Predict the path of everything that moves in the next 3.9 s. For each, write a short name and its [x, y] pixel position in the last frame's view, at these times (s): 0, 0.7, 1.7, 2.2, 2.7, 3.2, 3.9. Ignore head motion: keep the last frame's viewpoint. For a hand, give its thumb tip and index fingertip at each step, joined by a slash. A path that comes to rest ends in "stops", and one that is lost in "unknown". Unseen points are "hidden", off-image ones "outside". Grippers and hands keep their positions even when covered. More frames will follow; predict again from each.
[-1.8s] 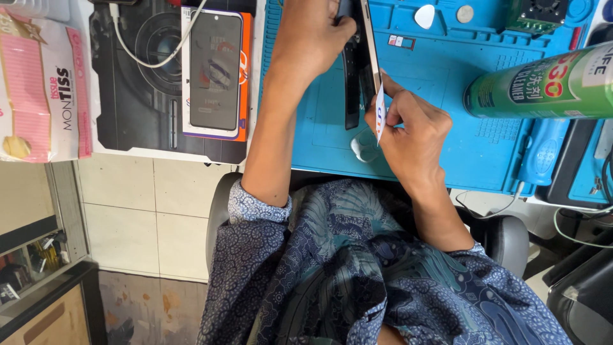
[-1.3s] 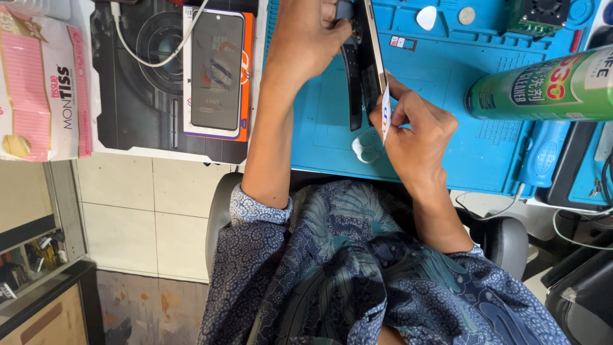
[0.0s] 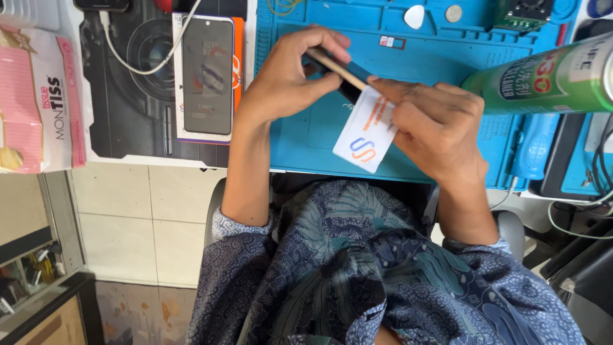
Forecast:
gold smartphone with loose yellow back cover: [343, 75] [404, 59] [393, 148] [355, 73] [368, 79] stops
white product certificate card: [367, 129] outside [486, 107] [455, 82] [434, 89] [393, 109] [393, 109]
left hand: [340, 77]/[344, 60] [377, 85]/[397, 50] [376, 153]/[405, 43] [342, 58]/[404, 50] [341, 45]/[421, 35] [329, 53]/[403, 35] [326, 46]/[404, 35]
right hand: [391, 112]/[412, 124] [540, 111]/[533, 92] [433, 111]/[475, 80] [434, 114]/[507, 54] [413, 116]/[458, 70] [394, 172]/[413, 124] [370, 167]/[394, 112]

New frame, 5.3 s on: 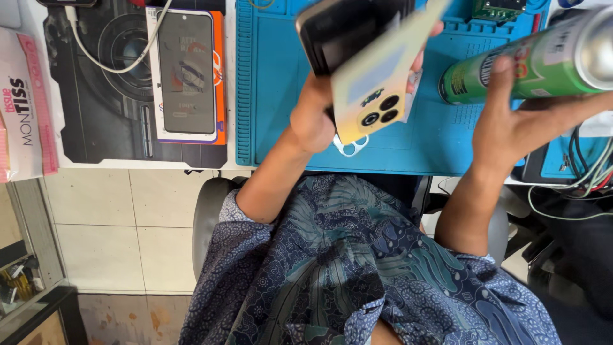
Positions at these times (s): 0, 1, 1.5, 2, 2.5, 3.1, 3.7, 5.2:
gold smartphone with loose yellow back cover: [369, 62] [412, 161] [413, 160] [414, 163] [414, 158] [346, 59] [343, 60] [399, 123]
white product certificate card: [413, 86] [413, 86] [413, 86] [413, 86] [413, 86] [413, 86] [402, 94] [407, 95]
green cleaner spray can: [532, 65] [493, 161] [479, 155] [475, 158] [483, 155] [532, 60] [542, 61] [542, 61]
left hand: [344, 76]/[416, 28] [384, 189]/[409, 48] [393, 197]/[415, 41] [394, 202]/[419, 40] [399, 198]/[421, 34] [309, 68]/[388, 31] [325, 77]/[369, 36] [388, 163]/[356, 12]
right hand: [501, 83]/outside [472, 192]/[473, 123] [460, 196]/[461, 114] [457, 196]/[455, 121] [465, 193]/[467, 120] [526, 66]/[573, 39] [399, 119]/[403, 50] [421, 95]/[418, 83]

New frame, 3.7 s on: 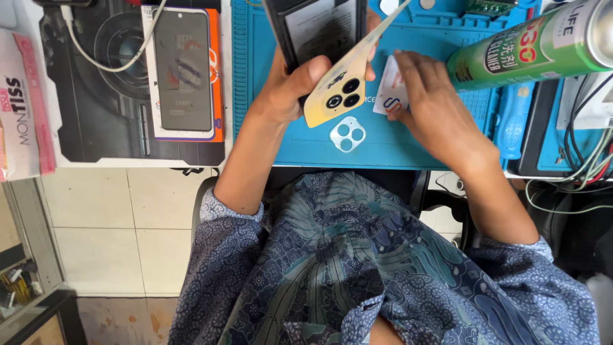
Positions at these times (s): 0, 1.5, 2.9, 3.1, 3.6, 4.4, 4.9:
gold smartphone with loose yellow back cover: [333, 56] [391, 116] [393, 126] [392, 123] [395, 138] [346, 73] [354, 57]
white product certificate card: [393, 88] [392, 87] [403, 94] [394, 113] [404, 106] [415, 99] [429, 72]
left hand: [316, 73]/[359, 32] [382, 157]/[344, 7] [384, 169]/[365, 11] [383, 172]/[364, 8] [381, 187]/[379, 20] [336, 55]/[374, 31] [300, 34]/outside
right hand: [392, 114]/[394, 46] [412, 89]/[409, 76] [408, 100]/[410, 85] [399, 105]/[403, 84] [419, 91]/[426, 89] [403, 116]/[401, 108] [392, 84]/[393, 61]

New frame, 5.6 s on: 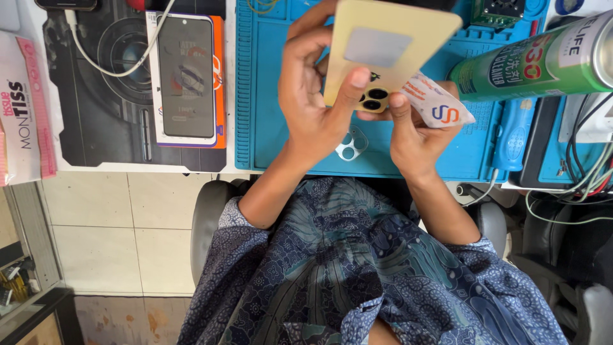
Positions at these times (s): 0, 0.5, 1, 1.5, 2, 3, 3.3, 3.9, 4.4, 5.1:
gold smartphone with loose yellow back cover: [381, 53] [396, 109] [351, 118] [382, 110] [379, 104] [373, 115] stops
white product certificate card: [434, 101] [444, 131] [418, 117] [420, 117] [423, 123] [406, 119] [407, 119] [393, 121] [396, 121] [390, 121]
left hand: [367, 72]/[341, 32] [377, 122]/[387, 104] [355, 134]/[362, 107] [359, 124]/[374, 103] [361, 122]/[374, 104] [345, 134]/[370, 112] [344, 133]/[367, 112] [343, 134]/[367, 112] [351, 138]/[367, 114] [355, 138]/[362, 115]
right hand: [401, 92]/[414, 85] [411, 119]/[438, 101] [388, 106]/[391, 106] [400, 105]/[401, 98] [403, 107]/[406, 105] [403, 115]/[404, 110] [406, 113]/[406, 110] [394, 118]/[402, 114] [393, 120]/[398, 110] [393, 118]/[397, 110]

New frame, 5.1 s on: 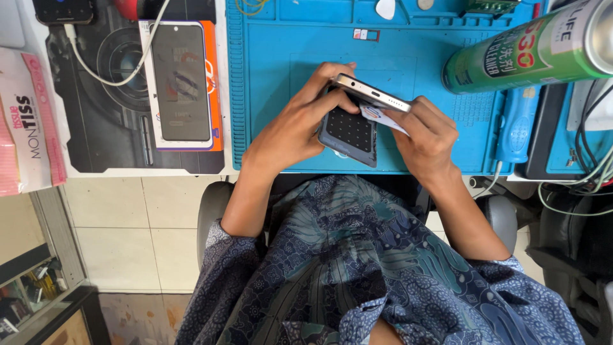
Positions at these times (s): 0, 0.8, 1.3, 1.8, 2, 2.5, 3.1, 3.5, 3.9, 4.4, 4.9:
white product certificate card: [383, 118] [397, 123] [390, 120] [386, 115] [387, 118] [393, 126] [403, 119] [410, 122] [403, 127] [393, 128] [387, 126]
left hand: [346, 137]/[349, 114] [328, 133]/[348, 113] [344, 128]/[346, 106] [346, 126]/[344, 109] [346, 126]/[345, 111] [343, 127]/[346, 109] [348, 125]/[360, 101] [328, 116]/[350, 100] [344, 120]/[350, 99] [338, 122]/[353, 99] [335, 121]/[353, 95]
right hand: [386, 114]/[388, 106] [394, 120]/[399, 115] [405, 134]/[403, 119] [397, 118]/[401, 115] [398, 121]/[402, 120] [413, 125]/[414, 126] [421, 116]/[420, 113] [408, 115]/[409, 110] [402, 121]/[407, 118] [397, 121]/[405, 127] [401, 124]/[398, 115]

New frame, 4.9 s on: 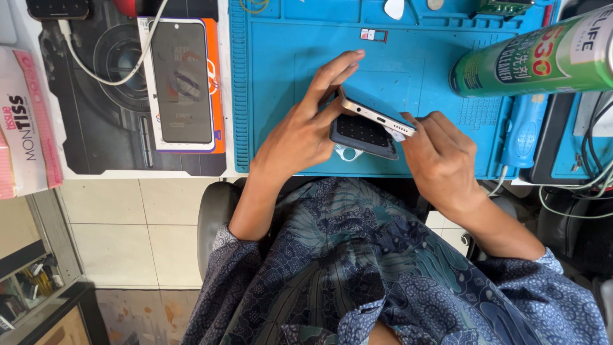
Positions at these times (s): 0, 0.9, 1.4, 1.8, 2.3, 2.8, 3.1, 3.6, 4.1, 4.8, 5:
gold smartphone with loose yellow back cover: [371, 125] [369, 122] [369, 117] [381, 97] [376, 106] [372, 112] [371, 114] [370, 116] [387, 89] [386, 72] [384, 89]
white product certificate card: [396, 134] [427, 116] [442, 108] [439, 120] stops
green cleaner spray can: [538, 57] [538, 57] [538, 57] [538, 57] [545, 168] [455, 177] [451, 173] [450, 173] [517, 160] [548, 51] [555, 52]
left hand: [340, 124]/[358, 98] [335, 127]/[360, 100] [358, 134]/[353, 112] [353, 115]/[370, 104] [353, 123]/[369, 109] [342, 129]/[367, 113] [347, 128]/[368, 113] [355, 129]/[368, 115] [362, 114]/[371, 99] [380, 102]/[376, 91] [374, 113]/[376, 97]
right hand: [407, 128]/[405, 119] [402, 122]/[416, 131] [445, 114]/[451, 115] [515, 120]/[599, 117] [493, 177]/[541, 115] [425, 181]/[432, 124] [423, 173]/[426, 116] [421, 173]/[426, 117] [475, 154]/[520, 104] [531, 59]/[583, 38] [484, 115]/[549, 101]

